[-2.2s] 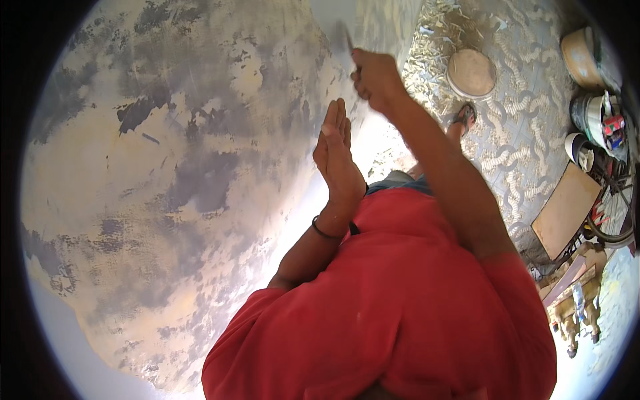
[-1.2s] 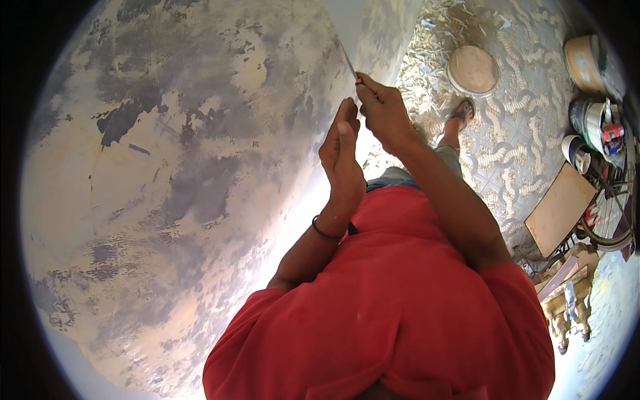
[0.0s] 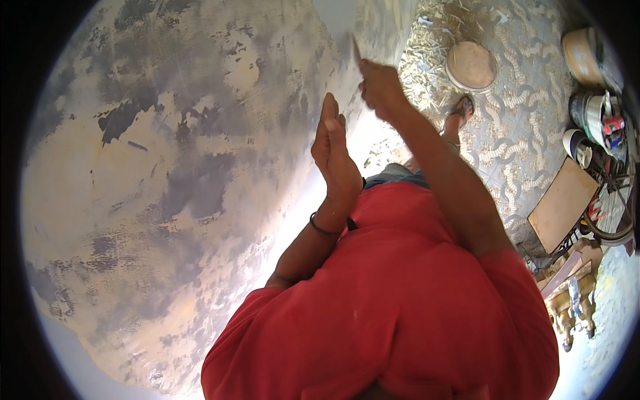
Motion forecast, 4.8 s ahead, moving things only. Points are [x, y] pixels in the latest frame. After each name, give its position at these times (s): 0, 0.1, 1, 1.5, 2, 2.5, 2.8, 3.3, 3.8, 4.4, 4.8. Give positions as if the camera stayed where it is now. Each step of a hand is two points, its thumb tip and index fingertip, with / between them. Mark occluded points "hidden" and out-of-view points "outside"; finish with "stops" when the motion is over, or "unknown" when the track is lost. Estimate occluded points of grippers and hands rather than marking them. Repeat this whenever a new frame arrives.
metal paint scraper with black and red handle: [360, 64] [358, 64] [356, 87] [346, 99] [357, 88] [346, 53] [342, 51] [336, 64] [399, 70] [429, 73] [465, 55]
left hand: [329, 121]/[333, 99] [325, 126]/[330, 105] [330, 119]/[337, 103] [331, 119]/[338, 103] [333, 116]/[337, 101] [322, 109]/[329, 94] [332, 108]/[338, 92] [332, 113]/[336, 98] [332, 105]/[332, 90] [385, 69]/[399, 70] [456, 56]/[465, 61]
right hand: [358, 68]/[350, 74] [358, 66]/[352, 67] [356, 96]/[353, 84] [352, 106]/[347, 101] [363, 103]/[354, 91] [353, 64]/[345, 58] [348, 62]/[340, 59] [344, 77]/[332, 72] [398, 97]/[407, 76] [445, 87]/[429, 82] [497, 85]/[487, 80]

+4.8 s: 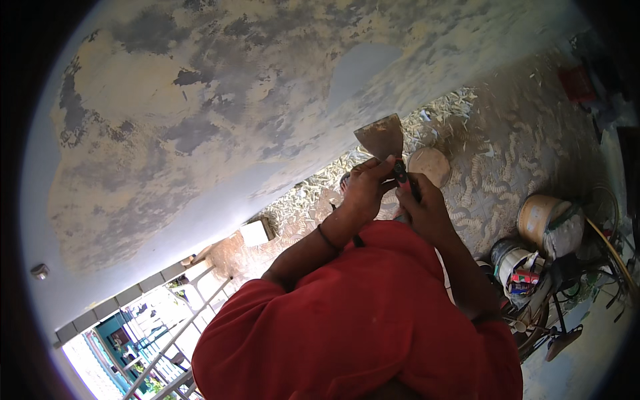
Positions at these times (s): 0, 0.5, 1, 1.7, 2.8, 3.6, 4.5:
metal paint scraper with black and red handle: [396, 160] [389, 129] [392, 41] [395, 34] [388, 37] [398, 51] [379, 58]
left hand: [389, 157]/[395, 163] [385, 124]/[396, 128] [386, 43]/[420, 43] [391, 36]/[417, 37] [390, 39]/[414, 41] [396, 46]/[417, 49] [374, 64]/[398, 62]
right hand: [400, 189]/[399, 182] [395, 159]/[399, 132] [404, 48]/[409, 42] [408, 37]/[413, 34] [398, 40]/[406, 41] [410, 48]/[422, 53] [383, 69]/[393, 67]

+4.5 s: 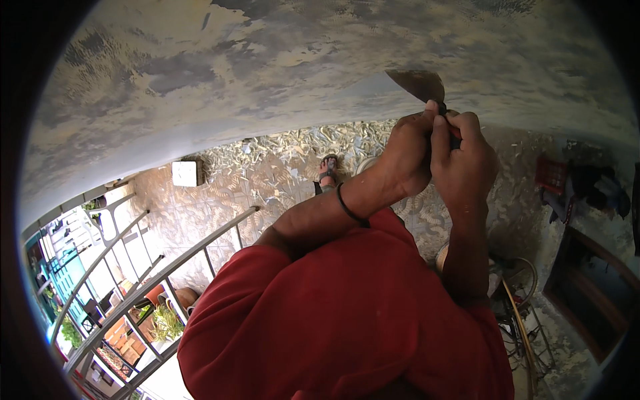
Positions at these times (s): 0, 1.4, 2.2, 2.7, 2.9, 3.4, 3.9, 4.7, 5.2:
metal paint scraper with black and red handle: [440, 104] [429, 102] [423, 119] [446, 101] [459, 107] [468, 111] [457, 97] [474, 108] [478, 113]
left hand: [429, 103]/[453, 121] [423, 94]/[436, 111] [426, 114]/[441, 133] [460, 106]/[465, 115] [471, 113]/[476, 124] [481, 108]/[487, 120] [472, 101]/[477, 111] [491, 128]/[492, 133] [488, 116]/[491, 125]
right hand: [439, 120]/[449, 124] [427, 104]/[439, 115] [422, 142]/[434, 131] [451, 123]/[455, 116] [467, 128]/[471, 123] [478, 126]/[481, 127] [473, 114]/[475, 115] [491, 137]/[491, 138] [494, 130]/[493, 136]

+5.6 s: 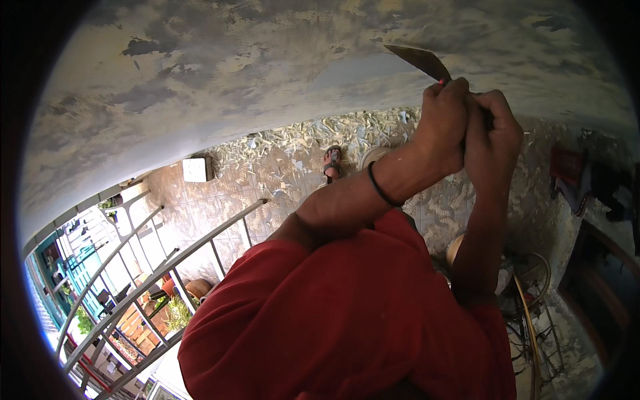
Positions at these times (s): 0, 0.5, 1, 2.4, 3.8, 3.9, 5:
metal paint scraper with black and red handle: [446, 81] [438, 77] [449, 77] [422, 117] [453, 84] [453, 80] [421, 77]
left hand: [462, 85]/[470, 97] [459, 75]/[468, 84] [462, 81]/[474, 90] [432, 113]/[442, 127] [458, 86]/[463, 78] [458, 84]/[464, 76] [435, 79]/[431, 66]
right hand: [466, 96]/[466, 102] [463, 88]/[465, 95] [469, 91]/[473, 97] [437, 136]/[436, 128] [470, 93]/[458, 81] [471, 91]/[459, 79] [447, 83]/[434, 73]

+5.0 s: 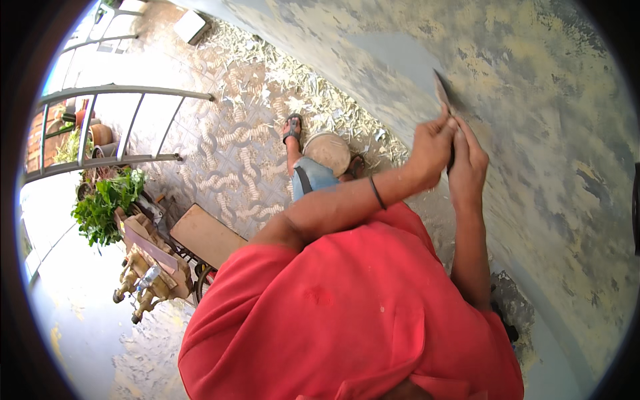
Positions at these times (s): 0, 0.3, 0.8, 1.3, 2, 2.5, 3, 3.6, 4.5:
metal paint scraper with black and red handle: [448, 112] [462, 125] [458, 115] [460, 118] [462, 114] [463, 124] [460, 117] [463, 108] [453, 99]
left hand: [457, 124]/[461, 115] [463, 139]/[466, 122] [465, 127]/[475, 125] [470, 129]/[478, 129] [469, 127]/[477, 126] [471, 131]/[479, 139] [466, 125]/[477, 128] [467, 113]/[478, 120] [457, 108]/[473, 117]
right hand: [464, 135]/[460, 120] [466, 155]/[463, 137] [468, 145]/[464, 125] [470, 143]/[466, 126] [472, 135]/[465, 121] [476, 144]/[468, 129] [472, 138]/[465, 122] [476, 130]/[469, 114] [465, 127]/[458, 110]

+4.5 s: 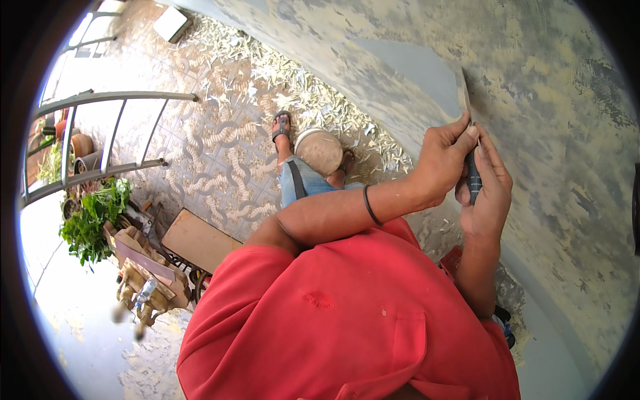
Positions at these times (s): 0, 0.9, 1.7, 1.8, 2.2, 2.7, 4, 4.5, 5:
metal paint scraper with black and red handle: [469, 118] [463, 112] [459, 114] [459, 112] [453, 97] [427, 84] [461, 150] [465, 143] [451, 145]
left hand: [474, 129]/[485, 135] [463, 115]/[478, 121] [464, 120]/[477, 132] [463, 114]/[475, 128] [458, 102]/[469, 114] [435, 92]/[447, 104] [464, 155]/[466, 160] [470, 150]/[474, 155] [454, 149]/[458, 155]
right hand: [481, 148]/[472, 128] [464, 140]/[467, 119] [467, 143]/[462, 128] [465, 135]/[460, 121] [462, 117]/[459, 108] [434, 106]/[433, 96] [465, 168]/[461, 152] [471, 159]/[464, 145] [457, 161]/[452, 147]

